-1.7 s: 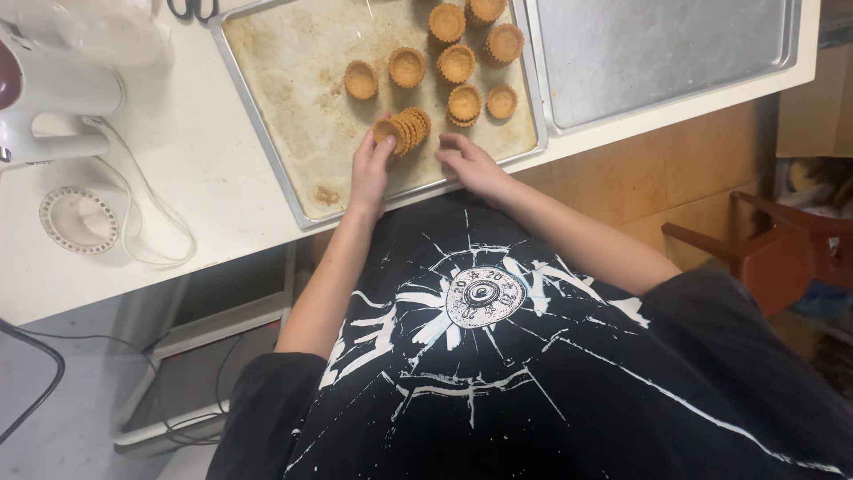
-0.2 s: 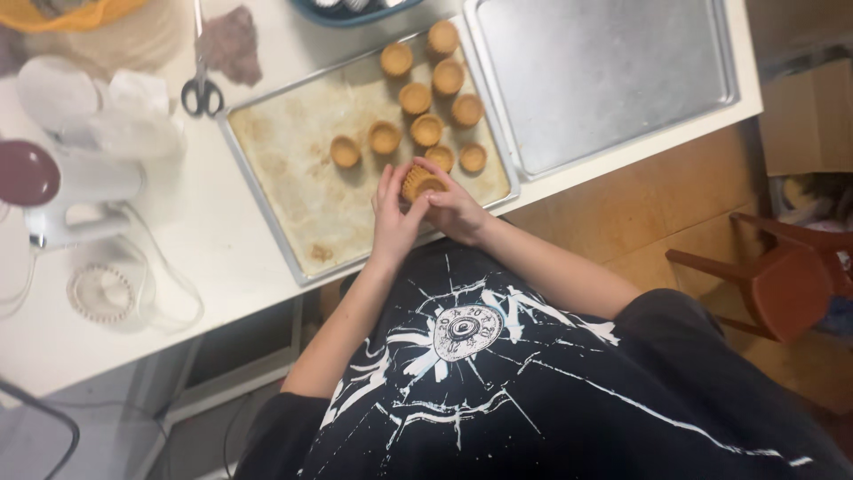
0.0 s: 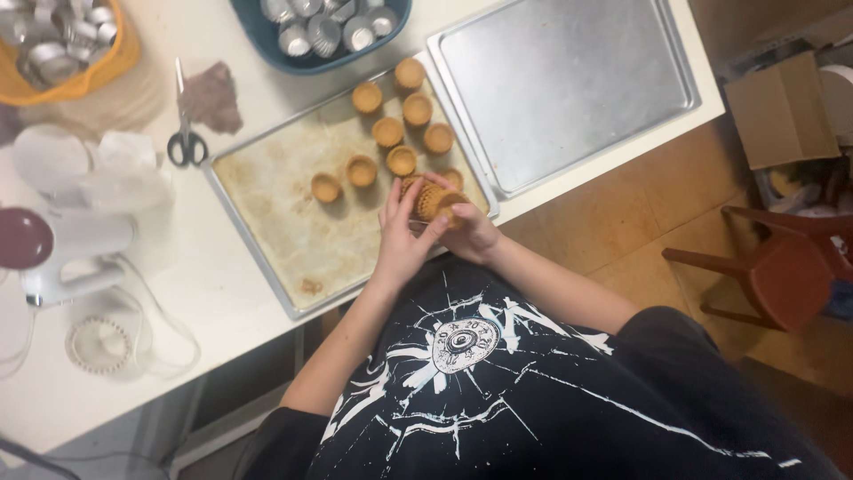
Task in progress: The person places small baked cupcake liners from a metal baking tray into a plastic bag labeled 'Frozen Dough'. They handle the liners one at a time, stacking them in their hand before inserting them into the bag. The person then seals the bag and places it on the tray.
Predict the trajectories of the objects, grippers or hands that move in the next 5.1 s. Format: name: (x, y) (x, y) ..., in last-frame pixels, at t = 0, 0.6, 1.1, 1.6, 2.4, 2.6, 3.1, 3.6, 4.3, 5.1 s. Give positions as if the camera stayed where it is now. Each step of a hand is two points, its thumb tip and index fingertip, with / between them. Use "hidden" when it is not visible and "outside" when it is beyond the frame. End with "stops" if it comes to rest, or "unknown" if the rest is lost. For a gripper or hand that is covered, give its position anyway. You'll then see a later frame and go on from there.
long stack of tart shells: (437, 203) (576, 97) (608, 8) outside outside (598, 1) (588, 7) (534, 8) (568, 33) (586, 44)
Frozen Dough zip bag: hidden hidden outside outside outside outside outside outside (442, 83) (424, 65)
left hand: (445, 221)/(418, 182) (519, 119)/(509, 86) outside outside outside outside outside outside (436, 98)/(422, 68) (484, 84)/(464, 74)
right hand: (456, 208)/(424, 174) (640, 89)/(548, 66) outside outside outside outside outside outside (609, 18)/(547, 9) (623, 33)/(566, 21)

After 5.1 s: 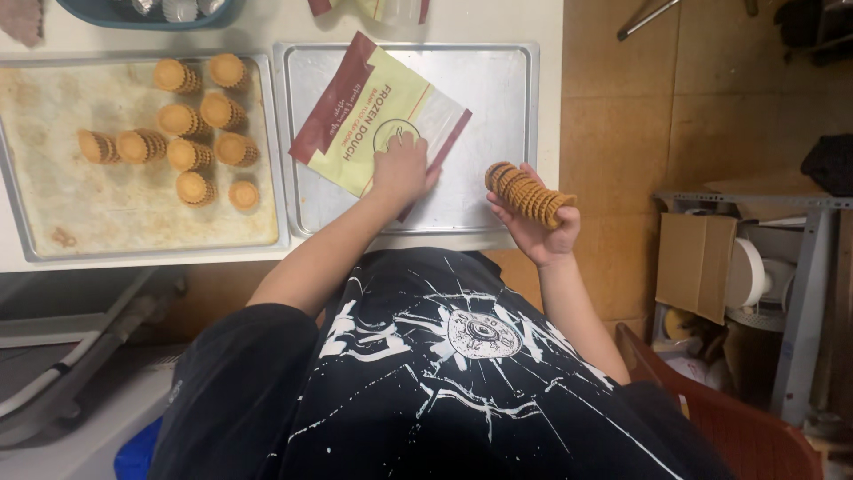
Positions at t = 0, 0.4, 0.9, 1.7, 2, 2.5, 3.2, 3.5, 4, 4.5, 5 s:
long stack of tart shells: (528, 195) (531, 190) (528, 189) (474, 172) (501, 164) (509, 144) (495, 152) (489, 145) (483, 138) (459, 142) hidden
Frozen Dough zip bag: (380, 128) (377, 127) (369, 121) (403, 132) (414, 139) (426, 136) (411, 130) (416, 97) (415, 122) (429, 134) (428, 105)
left hand: (432, 172)/(418, 153) (415, 171)/(410, 170) (400, 173)/(397, 174) (427, 177)/(432, 160) (434, 155)/(435, 147) (452, 146)/(449, 142) (463, 134)/(464, 132) (466, 126)/(467, 127) (458, 122)/(461, 118) (442, 116)/(443, 103) (464, 134)/(471, 120)
right hand: (558, 206)/(521, 164) (563, 203)/(524, 160) (559, 201)/(521, 160) (523, 184)/(462, 141) (539, 179)/(491, 131) (554, 153)/(498, 114) (520, 164)/(477, 119) (509, 151)/(470, 117) (510, 139)/(472, 115) (472, 149)/(438, 118) (429, 155)/(431, 129)

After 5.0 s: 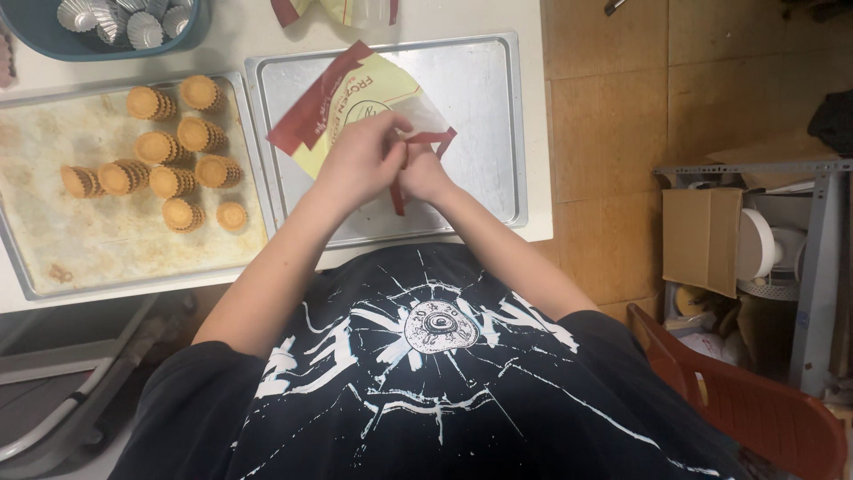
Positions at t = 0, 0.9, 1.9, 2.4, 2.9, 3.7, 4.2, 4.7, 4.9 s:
long stack of tart shells: hidden hidden (336, 202) (365, 203) (375, 197) (391, 189) (383, 171) hidden hidden
Frozen Dough zip bag: (357, 120) (409, 156) (369, 195) (380, 180) (411, 167) (403, 184) (405, 184) (414, 186) (420, 186)
single tart shell: (232, 216) (232, 216) (232, 216) (232, 216) (232, 216) (289, 219) (367, 218) hidden hidden
left hand: (399, 145)/(406, 130) (378, 133)/(379, 120) (307, 211)/(306, 192) (315, 237)/(315, 209) (262, 225)/(235, 203) (296, 209)/(295, 205) (394, 214)/(395, 205) (411, 209)/(408, 208) (427, 215)/(421, 213)
right hand: (383, 165)/(385, 138) (370, 155)/(376, 142) (387, 219)/(394, 220) (403, 187)/(415, 187) (430, 177)/(433, 181) (416, 200)/(424, 198) (420, 198)/(423, 198) (429, 193)/(431, 193) (440, 185)/(443, 187)

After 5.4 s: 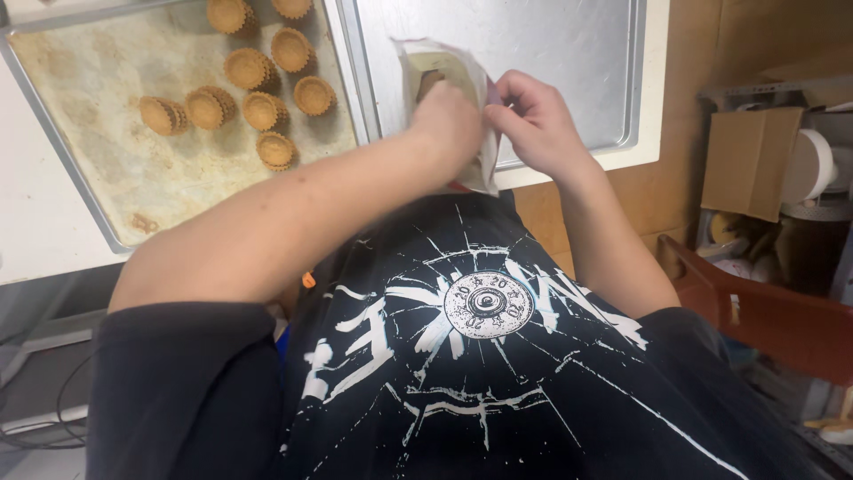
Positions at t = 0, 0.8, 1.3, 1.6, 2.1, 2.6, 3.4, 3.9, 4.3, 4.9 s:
Frozen Dough zip bag: (450, 109) (452, 117) (460, 116) (455, 114) (465, 94) (506, 57) (491, 44) stops
short stack of tart shells: (276, 151) (276, 151) (276, 151) (276, 151) (276, 151) (276, 151) (234, 152) (240, 158) (233, 159) (236, 134)
left hand: (454, 146)/(457, 132) (469, 150)/(468, 144) (488, 136)/(489, 131) (482, 147)/(487, 138) (470, 149)/(448, 132) (271, 170)/(267, 169) (256, 161)/(192, 139) (253, 163)/(210, 143) (249, 171)/(200, 147) (252, 143)/(188, 111)
right hand: (488, 109)/(493, 113) (495, 103)/(499, 108) (500, 92)/(503, 99) (498, 88)/(501, 93) (511, 79)/(517, 85) (568, 20)/(573, 14) outside (522, 29)/(532, 6) (399, 100)/(397, 84) (339, 114)/(339, 103)

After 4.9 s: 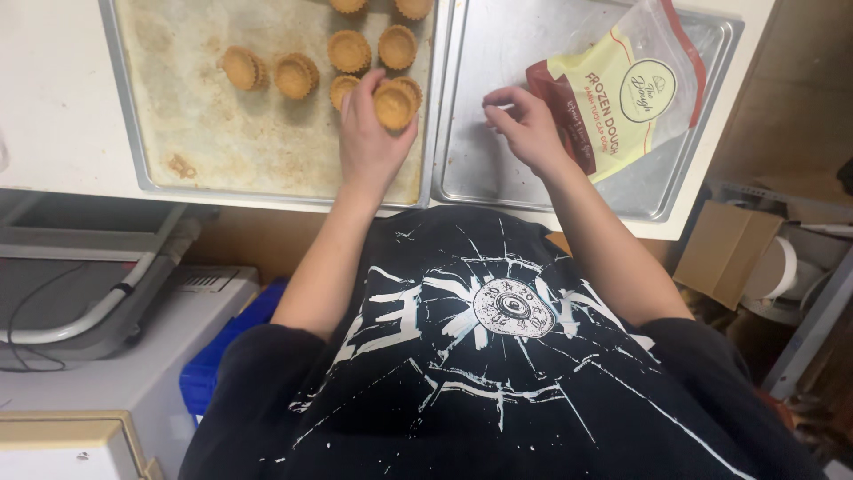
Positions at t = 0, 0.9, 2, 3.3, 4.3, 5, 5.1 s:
short stack of tart shells: (393, 107) (408, 93) (420, 87) (417, 94) hidden hidden hidden
stack of tart shells: (407, 93) (407, 98) (417, 94) (416, 102) (417, 104) (475, 106) (505, 113)
short stack of tart shells: (244, 68) (244, 68) (244, 68) (265, 60) (418, 96) hidden hidden
left hand: (413, 118)/(380, 73) (364, 133)/(327, 111) (401, 109)/(405, 101) (280, 72)/(253, 29) (424, 118)/(426, 55) (436, 110)/(415, 50) (447, 107)/(432, 46)
right hand: (489, 112)/(487, 103) (451, 61)/(430, 65) (432, 71)/(424, 66) (416, 96)/(413, 78) (427, 79)/(407, 66) (529, 92)/(468, 65) (562, 104)/(499, 69)

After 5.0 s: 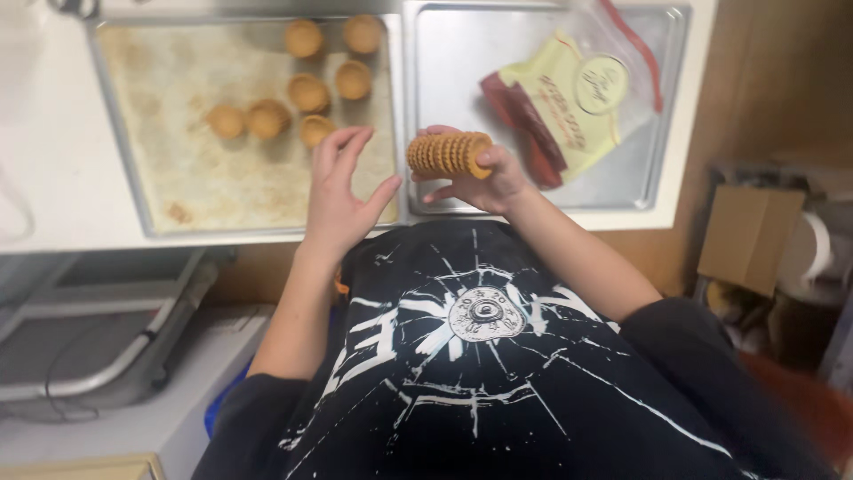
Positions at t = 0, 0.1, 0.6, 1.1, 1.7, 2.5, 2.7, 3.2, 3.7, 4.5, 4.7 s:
Frozen Dough zip bag: (573, 93) (573, 93) (611, 81) (701, 95) (749, 127) (716, 136) (719, 140) (648, 125) (586, 133) (606, 175) (606, 175)
stack of tart shells: (446, 156) (480, 159) (701, 168) (781, 128) (672, 150) (611, 172) (645, 164) hidden hidden hidden hidden
short stack of tart shells: (316, 131) (316, 131) (316, 131) (316, 131) (316, 131) (316, 131) (316, 131) (316, 131) (316, 131) (358, 168) (365, 179)
left hand: (398, 182)/(371, 132) (407, 179)/(385, 128) (631, 71)/(641, 37) (639, 150)/(640, 149) (635, 191)/(665, 183) (610, 195)/(631, 185) (611, 195)/(631, 188) (704, 171)/(716, 158) (529, 179)/(529, 149) (376, 170)/(340, 152) (389, 184)/(351, 153)
right hand: (482, 158)/(427, 132) (514, 168)/(456, 133) (741, 188)/(694, 136) (843, 147)/(764, 90) (695, 154)/(631, 133) (628, 188)/(623, 151) (699, 117)/(698, 113) (706, 101)/(637, 109) (666, 112)/(645, 120) (460, 179)/(455, 173) (446, 168)/(442, 164)

